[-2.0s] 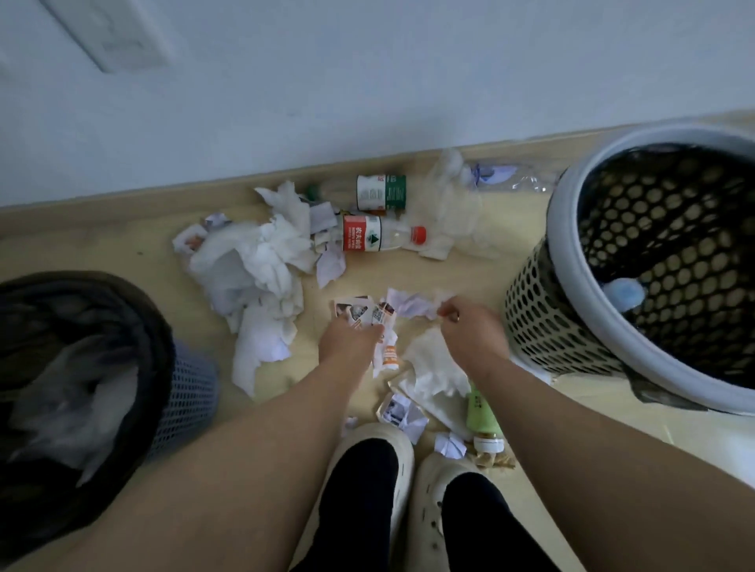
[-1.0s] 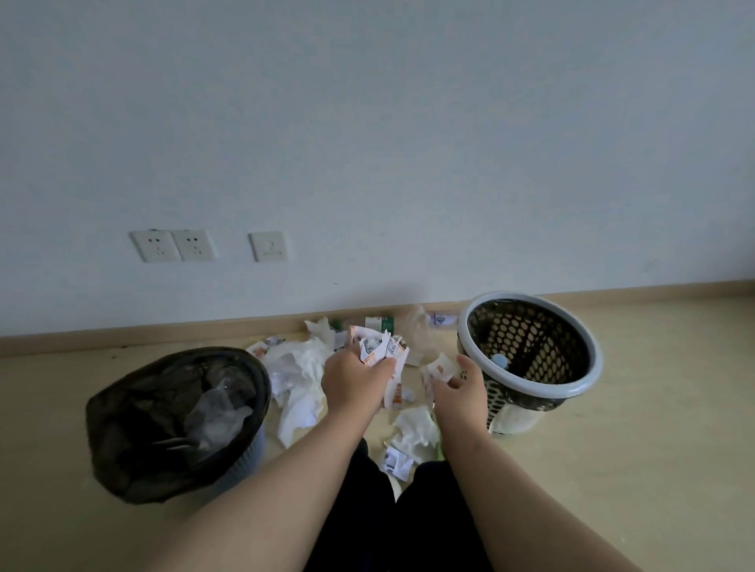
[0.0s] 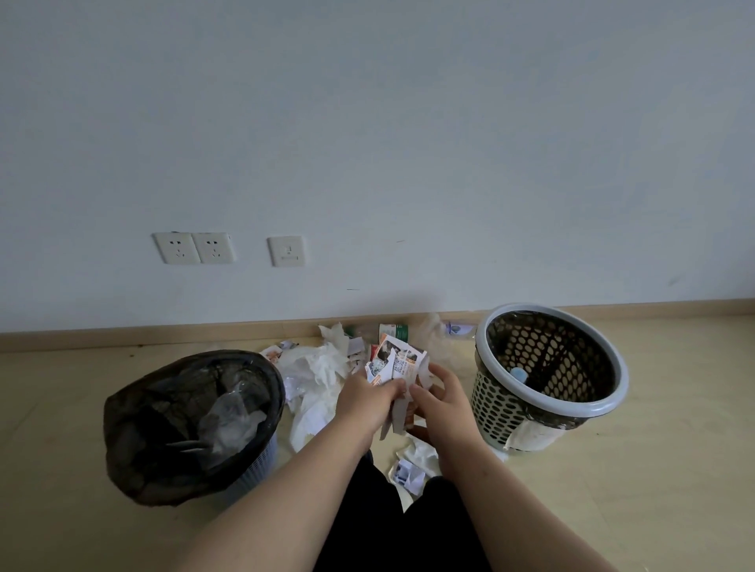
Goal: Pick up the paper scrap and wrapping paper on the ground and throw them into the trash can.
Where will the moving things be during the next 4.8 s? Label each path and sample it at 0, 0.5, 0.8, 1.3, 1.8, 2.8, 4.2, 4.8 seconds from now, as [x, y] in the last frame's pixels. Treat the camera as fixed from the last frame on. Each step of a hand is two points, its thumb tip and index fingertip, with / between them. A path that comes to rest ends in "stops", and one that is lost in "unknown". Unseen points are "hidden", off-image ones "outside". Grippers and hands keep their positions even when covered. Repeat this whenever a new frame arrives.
printed wrapping paper: [393, 361] [390, 365] [381, 367] [304, 380] [217, 466] hidden [211, 420] hidden
small printed paper piece: [415, 380] [411, 383] [401, 372] [311, 386] [220, 462] hidden hidden hidden
left hand: [401, 377]/[390, 370] [401, 388]/[395, 374] [384, 389]/[378, 370] [292, 395]/[295, 383] [204, 471]/[207, 471] [201, 392]/[207, 406] [360, 411]/[366, 413] [369, 469]/[363, 435]
right hand: [406, 386]/[419, 363] [406, 393]/[409, 366] [401, 394]/[397, 386] [330, 397]/[319, 379] [238, 427]/[263, 397] [259, 413]/[270, 411] [412, 432]/[416, 426] [404, 458]/[407, 449]

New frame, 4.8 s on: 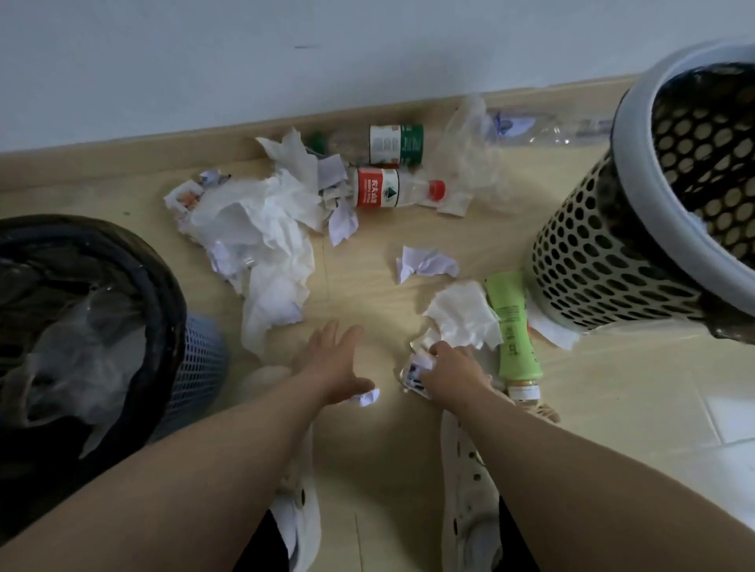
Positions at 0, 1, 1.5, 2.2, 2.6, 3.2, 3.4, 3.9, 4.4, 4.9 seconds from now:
small white paper scrap: [367, 396] [355, 341] [371, 337] hidden hidden hidden hidden [362, 344] [312, 314] [42, 370]
crumpled printed paper scrap: [416, 373] [422, 335] [468, 367] [457, 345] [476, 283] [444, 264] [391, 298] [398, 306] [366, 265] [189, 326]
crumpled lavender paper: [426, 264] [426, 264] [426, 264] [426, 264] [421, 254] [380, 305] [383, 319] [388, 324] [363, 291] [221, 332]
left hand: [371, 382]/[357, 325] [360, 336]/[355, 343] [384, 335]/[372, 346] [382, 325]/[390, 325] [408, 270]/[414, 238] [369, 312]/[368, 309] [381, 319]/[372, 320] [370, 318]/[365, 322] [308, 278]/[314, 285] outside/[49, 325]
right hand: [428, 370]/[429, 346] [424, 353]/[431, 358] [460, 362]/[481, 350] [459, 343]/[455, 323] [463, 280]/[467, 276] [437, 259]/[440, 261] [375, 286]/[383, 281] [387, 299]/[387, 305] [347, 250]/[356, 267] [167, 303]/[175, 331]

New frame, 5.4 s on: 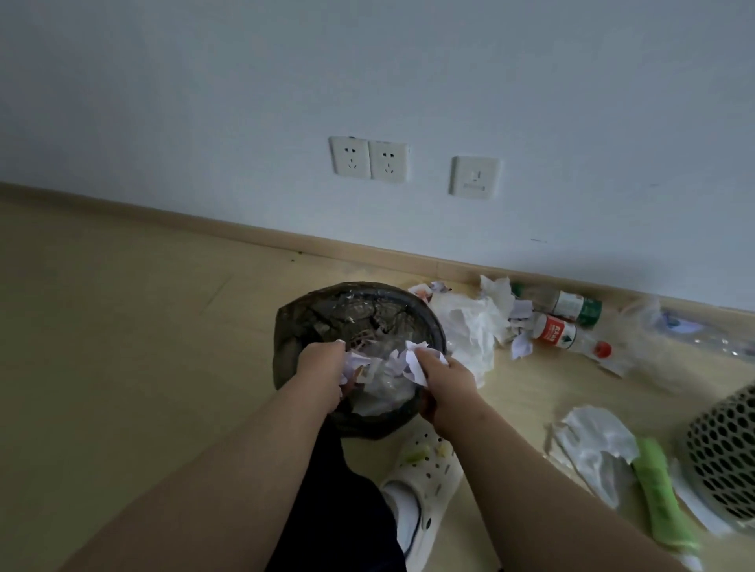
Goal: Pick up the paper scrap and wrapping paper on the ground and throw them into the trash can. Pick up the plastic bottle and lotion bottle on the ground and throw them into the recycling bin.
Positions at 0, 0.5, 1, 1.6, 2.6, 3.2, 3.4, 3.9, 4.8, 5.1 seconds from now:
crumpled printed paper scrap: [421, 359] [399, 351] [376, 351] hidden hidden hidden hidden hidden hidden hidden
crumpled lavender paper: [414, 367] [394, 363] [361, 358] stops
green lotion bottle: [663, 498] [663, 498] [663, 498] [663, 498] [663, 498] [663, 471] [654, 473] [627, 477] [637, 429] [638, 427]
left hand: [342, 345]/[340, 351] [322, 336]/[328, 351] [324, 327]/[323, 337] [405, 332]/[400, 313] [645, 425]/[623, 401] [624, 434]/[618, 431] [613, 440]/[606, 440] [582, 438]/[581, 443] [588, 366]/[590, 357] [585, 352]/[581, 326]
right hand: [412, 349]/[409, 357] [382, 334]/[388, 345] [416, 305]/[395, 327] [524, 322]/[500, 330] outside/[742, 460] [664, 461]/[668, 470] [664, 476]/[676, 481] [646, 510]/[656, 494] [627, 434]/[658, 441] [632, 433]/[663, 436]

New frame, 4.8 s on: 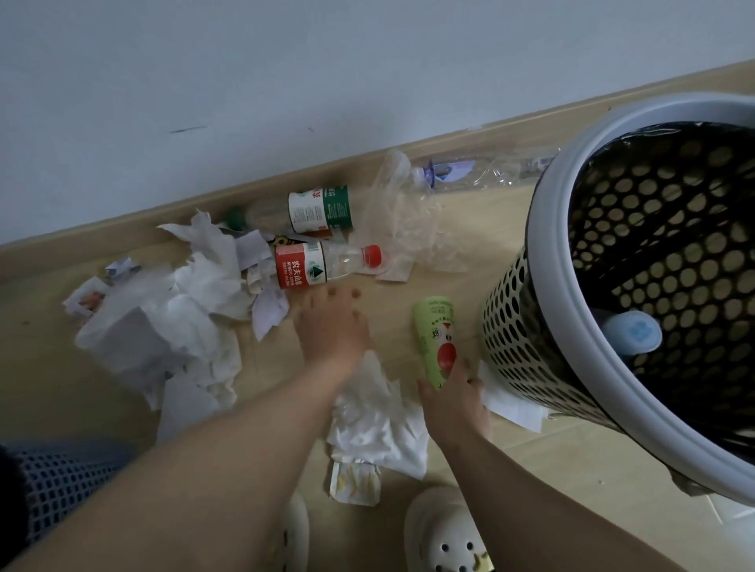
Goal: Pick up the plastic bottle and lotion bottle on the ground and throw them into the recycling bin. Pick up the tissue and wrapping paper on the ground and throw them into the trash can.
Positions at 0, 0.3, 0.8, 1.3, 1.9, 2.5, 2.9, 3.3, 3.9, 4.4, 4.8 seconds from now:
red-label plastic bottle: [324, 262] [327, 268] [342, 323] [300, 508] hidden [711, 441] outside [705, 250] [649, 267] [615, 278] [615, 278]
green lotion bottle: [438, 346] [438, 343] [422, 347] [435, 534] hidden outside outside outside [633, 275] [648, 271] [648, 271]
left hand: [348, 305]/[352, 285] [348, 276]/[336, 236] [360, 358]/[334, 296] [395, 528]/[258, 374] unknown
right hand: [421, 376]/[459, 355] [425, 372]/[463, 344] [408, 375]/[440, 361] outside/[487, 546] unknown

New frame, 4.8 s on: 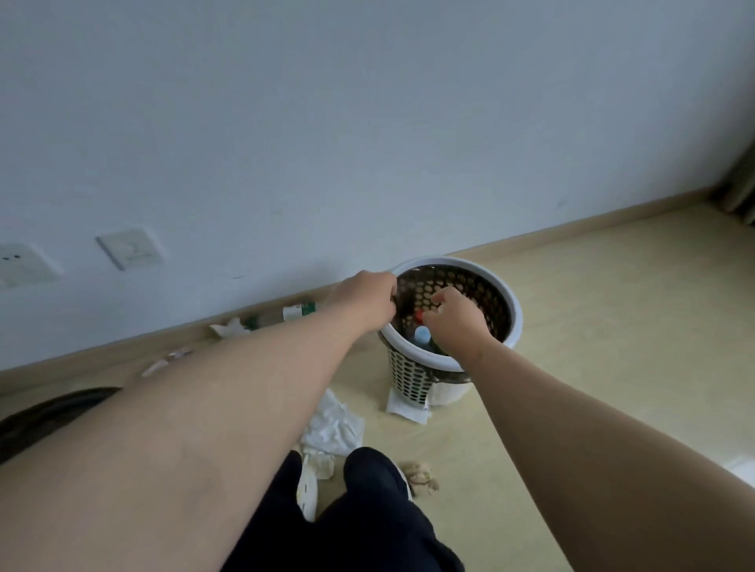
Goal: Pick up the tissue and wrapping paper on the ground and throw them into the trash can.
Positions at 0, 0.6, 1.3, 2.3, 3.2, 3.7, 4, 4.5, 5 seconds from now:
crumpled white tissue: [332, 422] [332, 422] [332, 422] [332, 422] [314, 421] [314, 421] [324, 423] [302, 437] [284, 430]
flat white tissue sheet: [342, 441] [342, 441] [342, 441] [342, 441] [342, 441] [342, 441] [342, 441] [329, 454] [323, 446]
crumpled brown wrapper: [418, 478] [418, 478] [418, 478] [366, 464] [355, 438] [336, 421] [362, 428] [358, 439] [356, 426]
left hand: [386, 298]/[393, 295] [324, 435]/[329, 426] [331, 423]/[336, 425] [308, 429]/[312, 428] [284, 421]/[282, 425] [300, 429]/[292, 410] [320, 437]/[322, 423] [303, 433]/[302, 441] [282, 422]/[279, 414]
right hand: [430, 310]/[431, 292] [392, 460]/[391, 455] [380, 477]/[380, 469] [367, 470]/[364, 469] [342, 447]/[346, 443] [336, 425]/[327, 402] [346, 423]/[352, 422] [342, 434]/[349, 441] [343, 426]/[339, 421]

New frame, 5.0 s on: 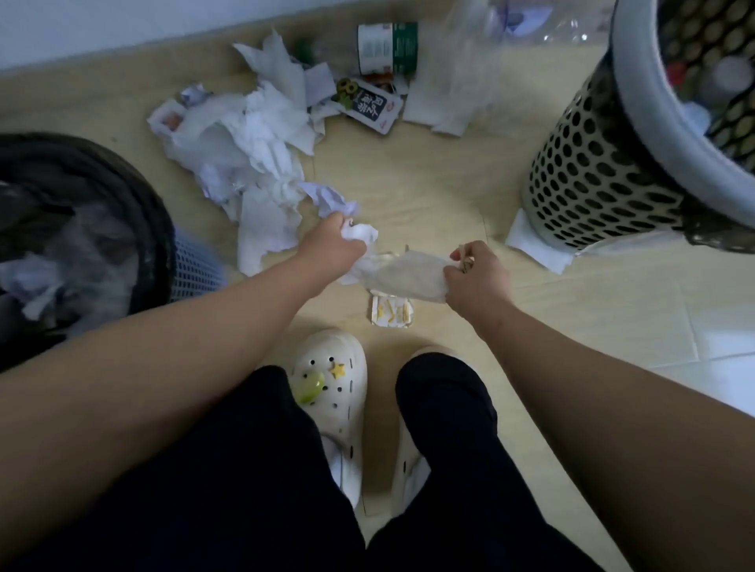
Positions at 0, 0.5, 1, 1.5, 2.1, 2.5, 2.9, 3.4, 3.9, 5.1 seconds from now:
crumpled white tissue: [359, 244] [197, 184] outside outside outside outside outside outside outside hidden
flat white tissue sheet: [412, 276] [350, 241] [1, 263] outside [24, 281] [24, 281] [24, 281] [24, 281] [24, 281] hidden
crumpled brown wrapper: [466, 262] [437, 180] [0, 146] outside outside outside outside outside outside hidden
small plastic sauce tray: [390, 309] [390, 309] [390, 309] [390, 309] [390, 309] [390, 309] [390, 309] [390, 309] [390, 309] [379, 299]
left hand: [362, 240]/[355, 224] [165, 190]/[162, 141] unknown
right hand: [456, 265]/[449, 255] [401, 200]/[385, 203] unknown

